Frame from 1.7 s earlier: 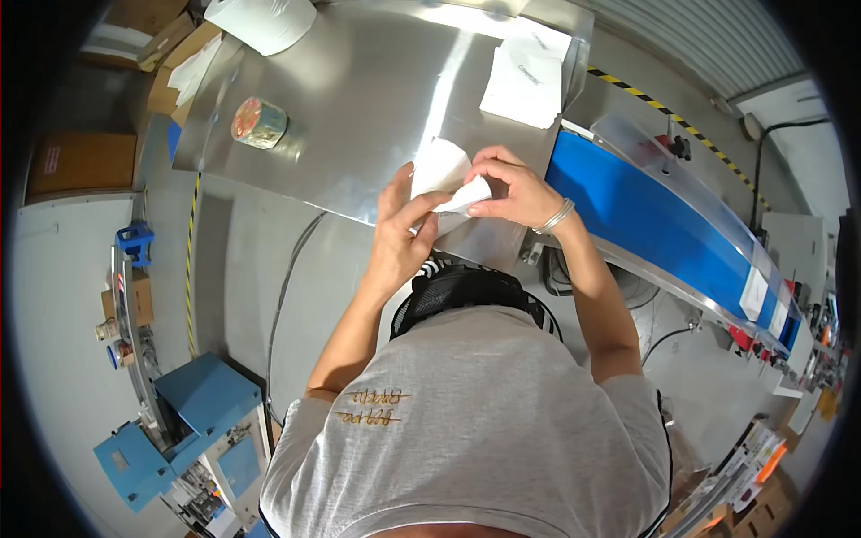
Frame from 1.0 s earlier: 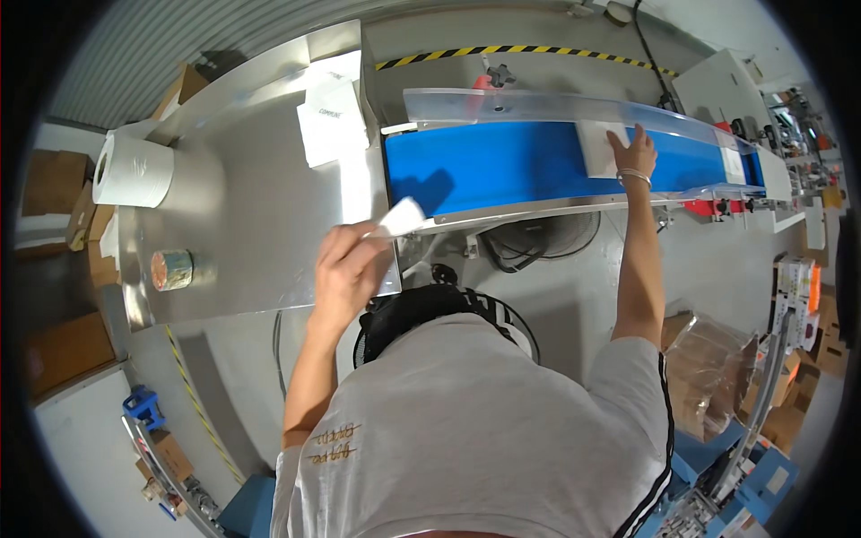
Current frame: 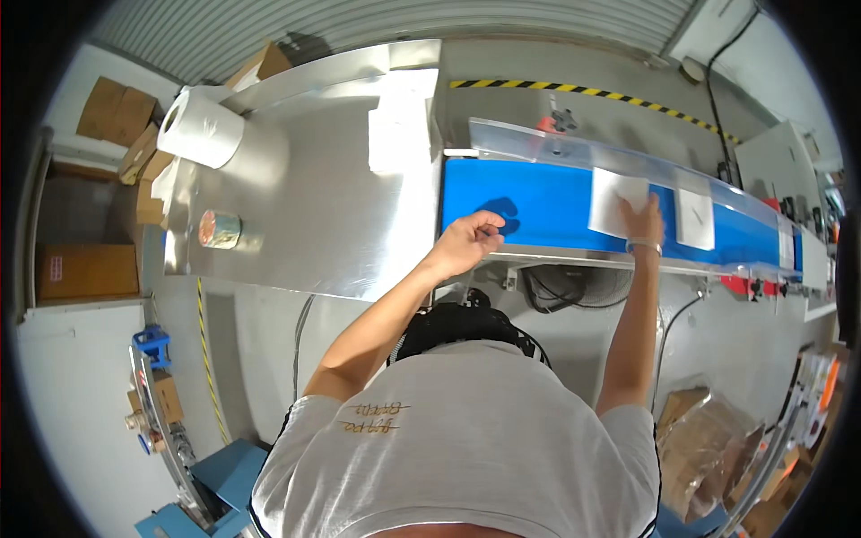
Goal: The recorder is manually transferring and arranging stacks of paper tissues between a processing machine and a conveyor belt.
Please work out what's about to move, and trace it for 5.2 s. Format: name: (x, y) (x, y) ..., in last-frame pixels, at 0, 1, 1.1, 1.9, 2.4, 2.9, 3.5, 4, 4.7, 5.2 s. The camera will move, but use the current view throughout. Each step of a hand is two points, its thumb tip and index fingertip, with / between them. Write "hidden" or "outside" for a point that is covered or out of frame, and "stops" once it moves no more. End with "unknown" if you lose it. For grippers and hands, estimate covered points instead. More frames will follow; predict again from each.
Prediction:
white tissue pack: (619, 204) (715, 231) (715, 231) hidden hidden hidden hidden hidden hidden hidden
pile of loose white tissues: (398, 139) (366, 175) (359, 181) (495, 259) (464, 486) (344, 493) (305, 501) (406, 537) hidden hidden
left hand: (501, 241)/(501, 230) (345, 185)/(367, 173) (340, 188)/(363, 175) (461, 246)/(480, 253) (439, 446)/(454, 465) (347, 484)/(365, 486) (314, 504)/(318, 498) outside/(415, 533) (416, 528)/(415, 524) outside
right hand: (622, 200)/(649, 193) (445, 248)/(458, 226) (440, 250)/(452, 228) (449, 368)/(468, 356) (403, 456)/(423, 449) (339, 490)/(358, 491) (304, 500)/(316, 497) (314, 496)/(320, 491) (352, 525)/(355, 520) outside

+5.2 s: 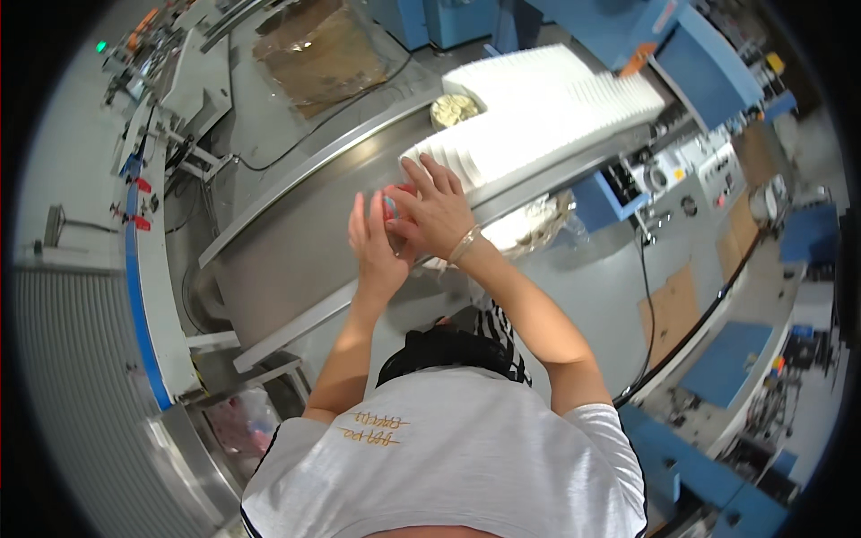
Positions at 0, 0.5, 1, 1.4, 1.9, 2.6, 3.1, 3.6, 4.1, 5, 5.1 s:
red can: (394, 208) (346, 169) (340, 176) stops
long row of folded white tissues: (518, 134) (518, 134) (518, 134) (518, 134) (514, 135) (519, 142) (523, 137) (516, 138) (510, 143) (499, 149) (497, 149)
left hand: (408, 235)/(391, 203) (356, 186)/(327, 164) (446, 232)/(423, 200) (455, 221)/(418, 193) (448, 216)/(406, 184) (399, 211)/(379, 201) (400, 215)/(376, 204) (403, 214)/(380, 204) (377, 203)/(386, 196) (407, 182)/(390, 188) (415, 183)/(388, 192)
right hand: (399, 222)/(396, 194) (424, 212)/(418, 188) (425, 180)/(423, 153) (433, 128)/(435, 116) (480, 172)/(479, 159) (600, 142)/(617, 121) (601, 142)/(612, 117) (599, 139)/(608, 119) (591, 125)/(599, 124) (580, 121)/(592, 116) (579, 121)/(595, 113)

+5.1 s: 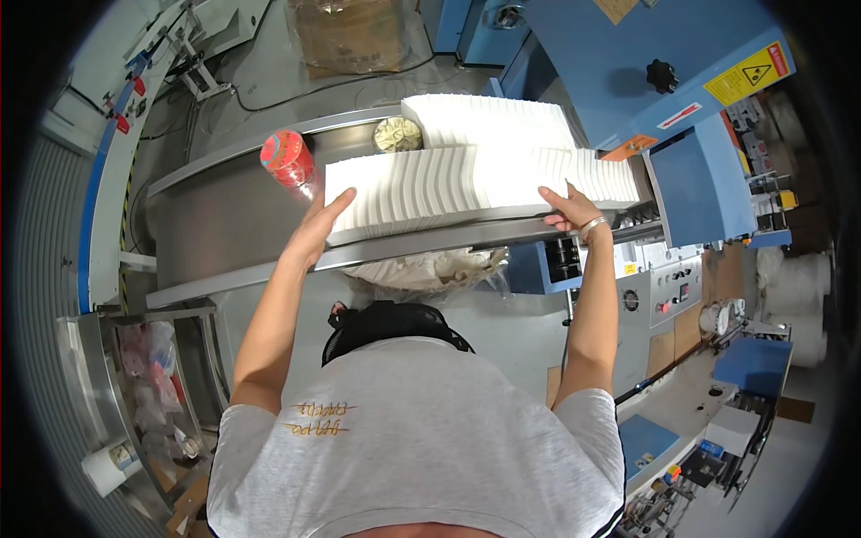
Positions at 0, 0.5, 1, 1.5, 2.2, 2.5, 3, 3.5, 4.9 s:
red can: (288, 159) (288, 159) (288, 159) (288, 159) (491, 152) (510, 189) (512, 190) (512, 190) hidden
long row of folded white tissues: (444, 186) (421, 188) (268, 221) (277, 220) (292, 207) (290, 216) (289, 216) (275, 221) (97, 376)
left hand: (349, 192)/(330, 188) (335, 202)/(323, 182) (189, 252)/(191, 242) (209, 249)/(202, 237) (201, 244)/(193, 224) (195, 251)/(193, 236) (192, 239)/(208, 240) (192, 245)/(202, 227) (106, 418)/(110, 416)
right hand: (541, 187)/(566, 184) (505, 200)/(527, 186) (329, 227)/(374, 182) (293, 172)/(327, 127) (479, 159)/(514, 130) (516, 178)/(533, 172) (382, 157)/(396, 182) (313, 210)/(337, 213) (84, 333)/(86, 330)

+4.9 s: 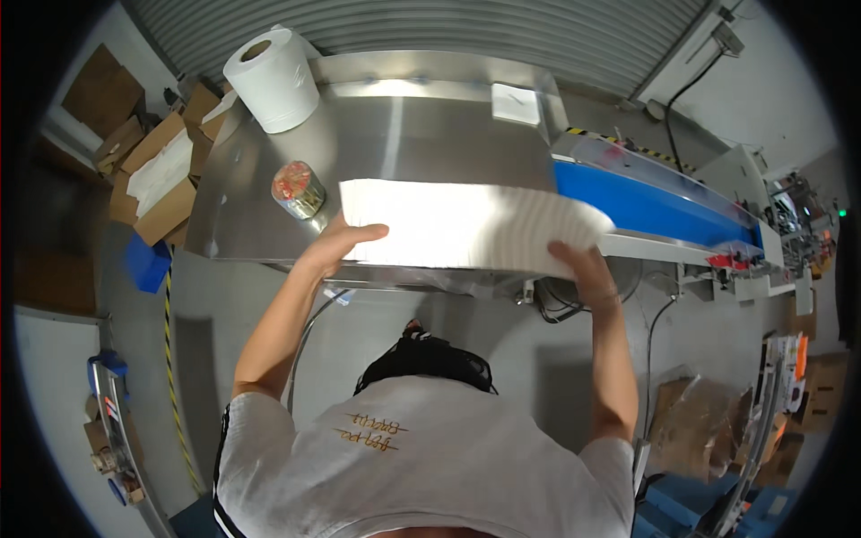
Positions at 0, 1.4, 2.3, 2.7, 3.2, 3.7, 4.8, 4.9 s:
long row of folded white tissues: (468, 229) (445, 214) (430, 202) (441, 192) (441, 191) (444, 188) (423, 185) (423, 185)
left hand: (386, 229)/(383, 203) (525, 248)/(532, 244) (591, 259)/(574, 234) (555, 226)/(541, 192) (536, 221)/(540, 196) (535, 222)/(541, 202) (526, 217)/(523, 191) (522, 217)/(526, 192)
right hand: (555, 247)/(550, 228) (346, 221)/(318, 193) (539, 216)/(533, 182) (540, 207)/(534, 174) (544, 208)/(536, 177) (548, 205)/(542, 173) (570, 188)/(568, 189) (579, 186)/(581, 192)

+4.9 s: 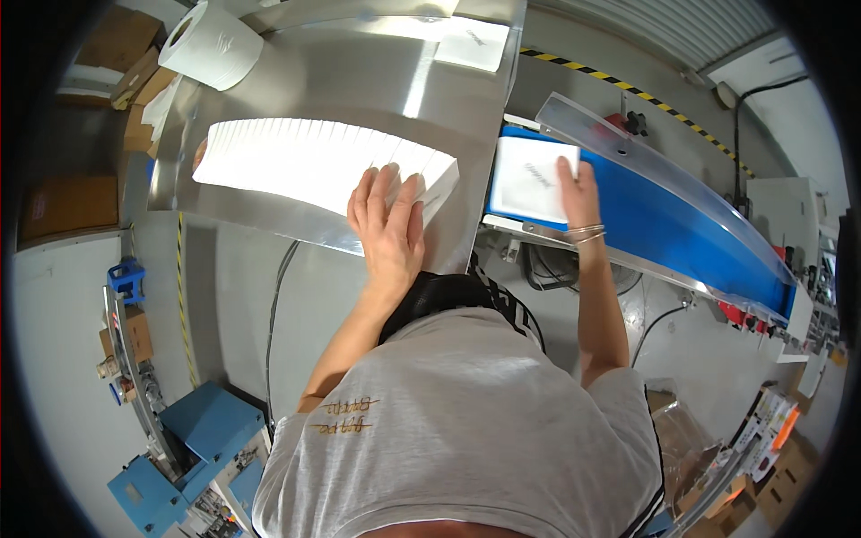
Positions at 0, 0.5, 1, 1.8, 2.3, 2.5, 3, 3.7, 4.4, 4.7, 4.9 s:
white tissue pack: (533, 179) (767, 293) (767, 293) (767, 293) (767, 293) hidden hidden hidden hidden hidden hidden
white tissue pack: hidden (443, 195) (579, 182) (750, 275) (750, 275) (750, 275) (750, 275) hidden hidden hidden hidden
white tissue pack: hidden hidden hidden (572, 177) (675, 227) (675, 227) (675, 227) (675, 227) hidden hidden hidden
white tissue pack: hidden hidden hidden hidden (356, 182) (461, 184) (733, 289) (733, 289) (733, 289) (733, 289) hidden
white tissue pack: hidden hidden hidden hidden hidden hidden (407, 172) (719, 260) stops
white tissue pack: hidden hidden hidden hidden hidden hidden hidden (557, 171) (668, 237) stops
white tissue pack: hidden hidden hidden hidden hidden hidden hidden hidden (465, 178) (570, 179) (618, 202)
left hand: (412, 207)/(414, 178) (414, 212)/(426, 191) (401, 199)/(404, 176) (390, 197)/(393, 174) (391, 201)/(395, 176) (379, 196)/(378, 170) (379, 197)/(387, 178) (366, 190)/(372, 169) (353, 185)/(359, 162) (355, 187)/(362, 165) (358, 190)/(368, 169)
right hand: (553, 163)/(561, 170) (501, 194)/(504, 159) (595, 173)/(606, 180) (590, 167)/(601, 175) (445, 185)/(440, 155) (511, 163)/(518, 164) (476, 176)/(478, 139) (581, 162)/(606, 169) (493, 151)/(501, 149) (586, 163)/(611, 164) (485, 168)/(494, 133)

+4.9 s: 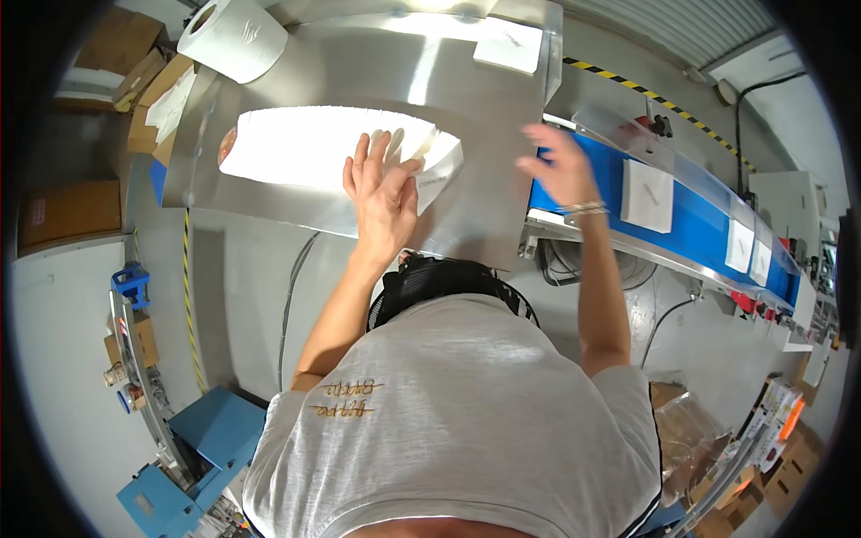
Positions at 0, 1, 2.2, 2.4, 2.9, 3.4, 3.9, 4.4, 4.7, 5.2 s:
white tissue pack: (441, 161) (773, 266) (773, 266) (773, 266) (773, 266) hidden hidden hidden hidden hidden
white tissue pack: hidden (434, 156) (714, 224) (714, 224) (714, 224) (714, 224) (714, 224) hidden hidden hidden
white tissue pack: hidden hidden (508, 159) (545, 158) (741, 248) stops
white tissue pack: hidden hidden hidden hidden (381, 148) (545, 161) (717, 232) stops
white tissue pack: hidden hidden hidden hidden hidden hidden (403, 151) (583, 168) (598, 173) (598, 173)
white tissue pack: hidden hidden hidden hidden hidden hidden hidden hidden (388, 147) (529, 161)
left hand: (405, 184)/(417, 162) (408, 182)/(415, 157) (372, 169)/(377, 141) (370, 169)/(375, 144) (377, 173)/(387, 153) (358, 165)/(364, 142) (373, 171)/(382, 150) (354, 161)/(358, 139) (354, 167)/(366, 148) (340, 159)/(342, 136)
right hand: (524, 164)/(532, 130) (454, 167)/(446, 129) (529, 150)/(535, 155) (573, 150)/(583, 159) (457, 157)/(455, 124) (567, 150)/(577, 159) (430, 156)/(424, 124) (595, 160)/(616, 163) (452, 152)/(449, 118) (551, 151)/(556, 159)

